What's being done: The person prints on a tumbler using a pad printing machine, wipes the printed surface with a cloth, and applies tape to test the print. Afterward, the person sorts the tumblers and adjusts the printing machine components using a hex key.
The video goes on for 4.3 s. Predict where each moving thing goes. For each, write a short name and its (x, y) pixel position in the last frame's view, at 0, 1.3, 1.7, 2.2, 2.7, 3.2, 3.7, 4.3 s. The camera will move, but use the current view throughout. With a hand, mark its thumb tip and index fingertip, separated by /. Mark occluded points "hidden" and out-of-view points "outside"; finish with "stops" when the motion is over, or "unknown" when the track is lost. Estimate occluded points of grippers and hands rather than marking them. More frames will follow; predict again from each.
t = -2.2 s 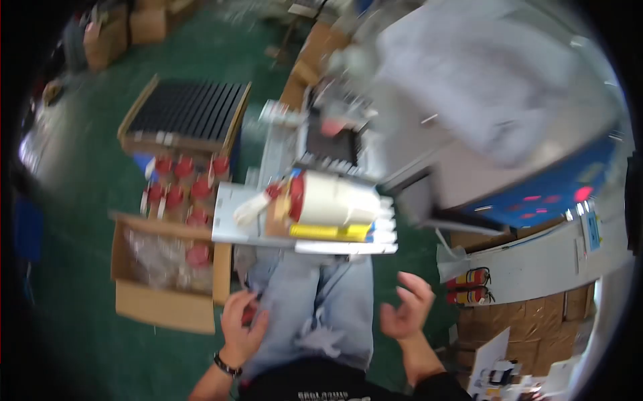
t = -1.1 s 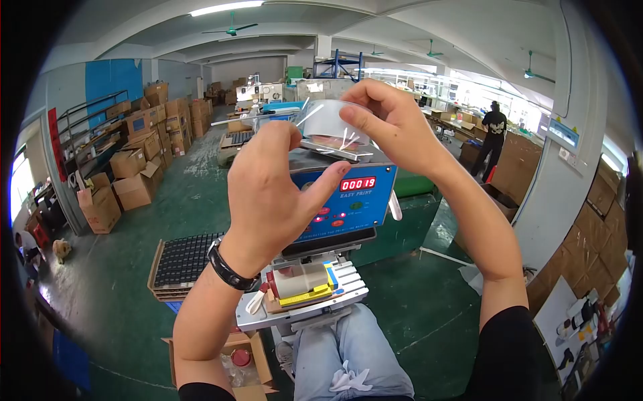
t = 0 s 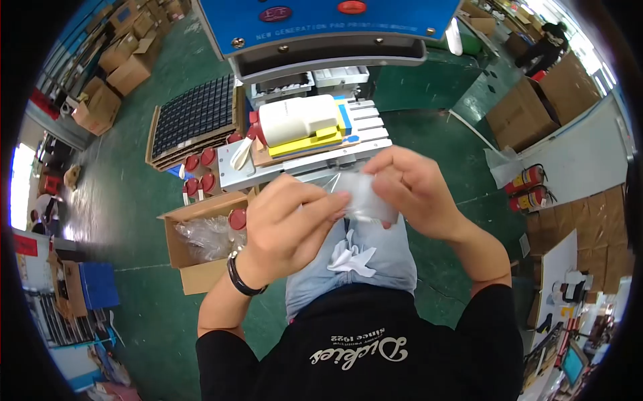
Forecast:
roll of clear tape: (366, 196) (371, 205) (400, 195) (364, 218) (405, 112) (375, 100) (352, 91) (343, 86)
left hand: (330, 213)/(337, 202) (337, 239)/(345, 223) (284, 208)/(310, 205) (334, 224)/(333, 237) (261, 159)/(258, 179) (241, 109)/(229, 128) (240, 116)/(226, 133) (241, 116)/(228, 132)
right hand: (372, 197)/(367, 188) (410, 169)/(390, 178) (438, 158)/(415, 168) (372, 244)/(366, 200) (413, 117)/(421, 103) (391, 88)/(391, 82) (391, 94)/(390, 91) (377, 92)/(379, 85)

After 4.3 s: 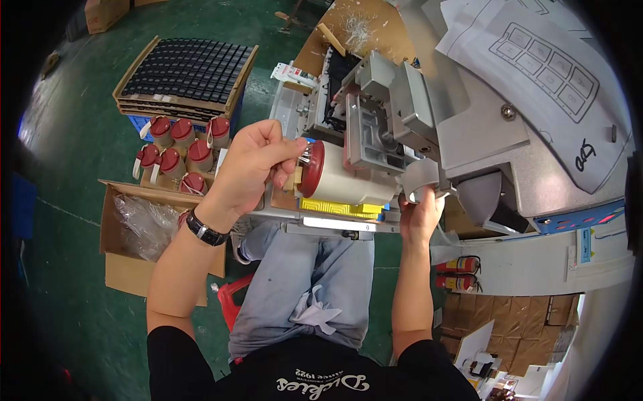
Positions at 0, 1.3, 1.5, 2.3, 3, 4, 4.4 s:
roll of clear tape: (422, 179) (425, 180) (424, 177) (421, 179) (419, 179) (414, 288) (388, 285)
left hand: (301, 144)/(271, 153) (280, 143)/(255, 154) (282, 140)/(257, 151) (282, 139)/(256, 151) (281, 143)/(253, 153) (358, 281)/(366, 264) (293, 260)/(313, 271)
right hand: (426, 186)/(427, 176) (418, 189)/(417, 176) (417, 187)/(415, 173) (416, 187)/(414, 175) (408, 189)/(407, 179) (403, 269)/(396, 261) (382, 278)/(377, 265)

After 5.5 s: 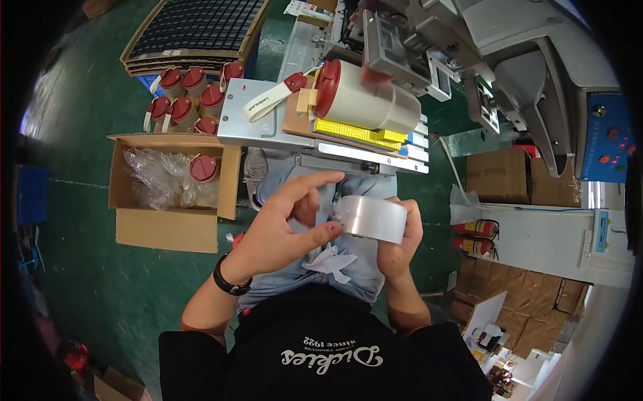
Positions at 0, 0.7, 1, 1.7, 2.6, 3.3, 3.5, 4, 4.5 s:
roll of clear tape: (373, 219) (367, 230) (361, 232) (356, 231) (358, 235) (356, 233) (357, 235) (353, 251) (328, 251)
left hand: (335, 229)/(340, 189) (337, 238)/(332, 219) (330, 232)/(322, 215) (312, 220)/(310, 203) (315, 213)/(299, 221) (312, 219)/(312, 213) (318, 235)/(314, 234) (305, 230)/(295, 237) (322, 126)/(298, 80)
right hand: (374, 225)/(383, 215) (377, 222)/(381, 219) (371, 224)/(379, 223) (357, 217)/(370, 216) (351, 214)/(364, 211) (355, 207)/(360, 206) (352, 214)/(354, 210) (347, 232)/(355, 218) (350, 264)/(344, 246)

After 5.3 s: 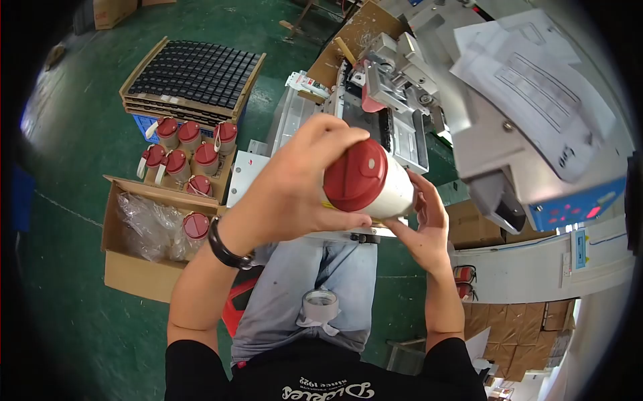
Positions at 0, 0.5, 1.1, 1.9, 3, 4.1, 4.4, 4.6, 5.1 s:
cream tumbler with red lid: (374, 182) (250, 296) (267, 312) (240, 278) (142, 141) (136, 288) (138, 299) (155, 312) (152, 292)
cream tumbler with red lid: (197, 228) (197, 228) (197, 228) (197, 228) (197, 228) (193, 235) (183, 241) (198, 265) (254, 298)
open cardboard box with plastic bags: (156, 236) (156, 236) (156, 236) (156, 236) (156, 236) (156, 236) (156, 236) (156, 236) (151, 260)
left hand: (356, 214)/(362, 143) (189, 267)/(231, 218) (209, 296)/(252, 228) (191, 247)/(231, 234) (119, 134)/(117, 117) (112, 300)/(117, 283) (115, 311)/(120, 295) (135, 325)/(144, 312) (133, 306)/(140, 293)
right hand: (381, 229)/(404, 175) (272, 346)/(272, 296) (289, 358)/(289, 306) (255, 317)/(261, 278) (272, 303)/(264, 276) (201, 240)/(190, 215) (190, 254)/(181, 218) (207, 282)/(194, 241) (268, 326)/(267, 278)

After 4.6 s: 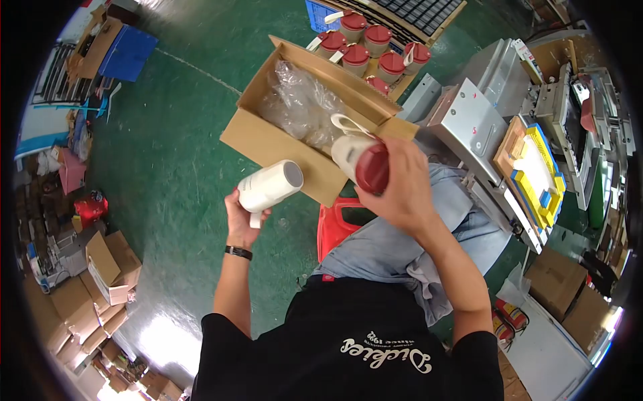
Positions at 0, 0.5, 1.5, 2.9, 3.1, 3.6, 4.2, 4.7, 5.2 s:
cream tumbler with red lid: (268, 186) (278, 162) (269, 123) (299, 96) stops
cream tumbler with red lid: (362, 162) (409, 234) (344, 126) (341, 120) stops
cream tumbler with red lid: (391, 66) (391, 66) (391, 66) (391, 66) (391, 66) (392, 55) (472, 111) (580, 226) (562, 183)
open cardboard box with plastic bags: (306, 115) (301, 130) (232, 202) stops
left hand: (236, 190)/(254, 181) (245, 171)/(260, 161) (268, 128)/(257, 109) (393, 75)/(389, 58) (392, 65)/(394, 51) (387, 66)/(392, 45) (421, 155)/(437, 41) (559, 218)/(584, 147) (529, 126)/(535, 104)
right hand: (364, 184)/(381, 137) (406, 263)/(448, 217) (345, 138)/(351, 111) (433, 257)/(439, 232) (465, 283)/(473, 266) (452, 284)/(459, 271) (501, 286)/(529, 266) (561, 255)/(591, 216) (549, 219)/(575, 184)

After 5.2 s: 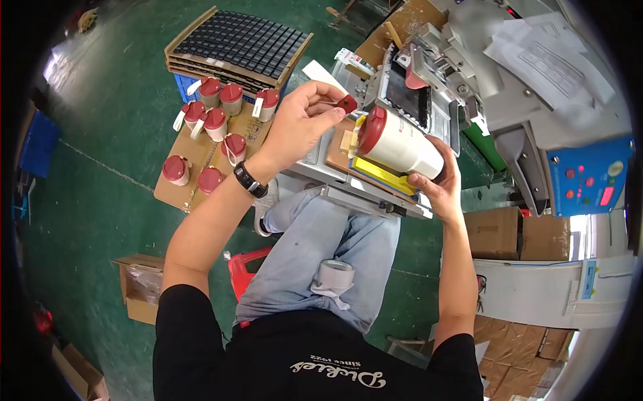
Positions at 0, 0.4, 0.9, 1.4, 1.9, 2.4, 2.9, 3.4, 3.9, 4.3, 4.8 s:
cream tumbler with red lid: (401, 144) (398, 164) (216, 259) (207, 212) (214, 211) stops
teal T-handle hex key: hidden hidden hidden hidden hidden hidden hidden (601, 79) (601, 79) hidden (444, 257)
left hand: (338, 116)/(341, 96) (317, 187)/(314, 111) (210, 294)/(189, 246) (212, 224)/(198, 204) (219, 222)/(208, 201) (210, 232)/(203, 202) (243, 197)/(234, 163) (350, 157)/(366, 117) (403, 129)/(434, 71) (381, 133)/(413, 69) (428, 304)/(443, 281)
right hand: (407, 181)/(423, 140) (407, 204)/(440, 156) (253, 269)/(238, 231) (300, 277)/(293, 249) (310, 275)/(307, 253) (321, 281)/(318, 259) (410, 265)/(416, 251) (496, 258)/(509, 249) (612, 170)/(613, 157) unknown

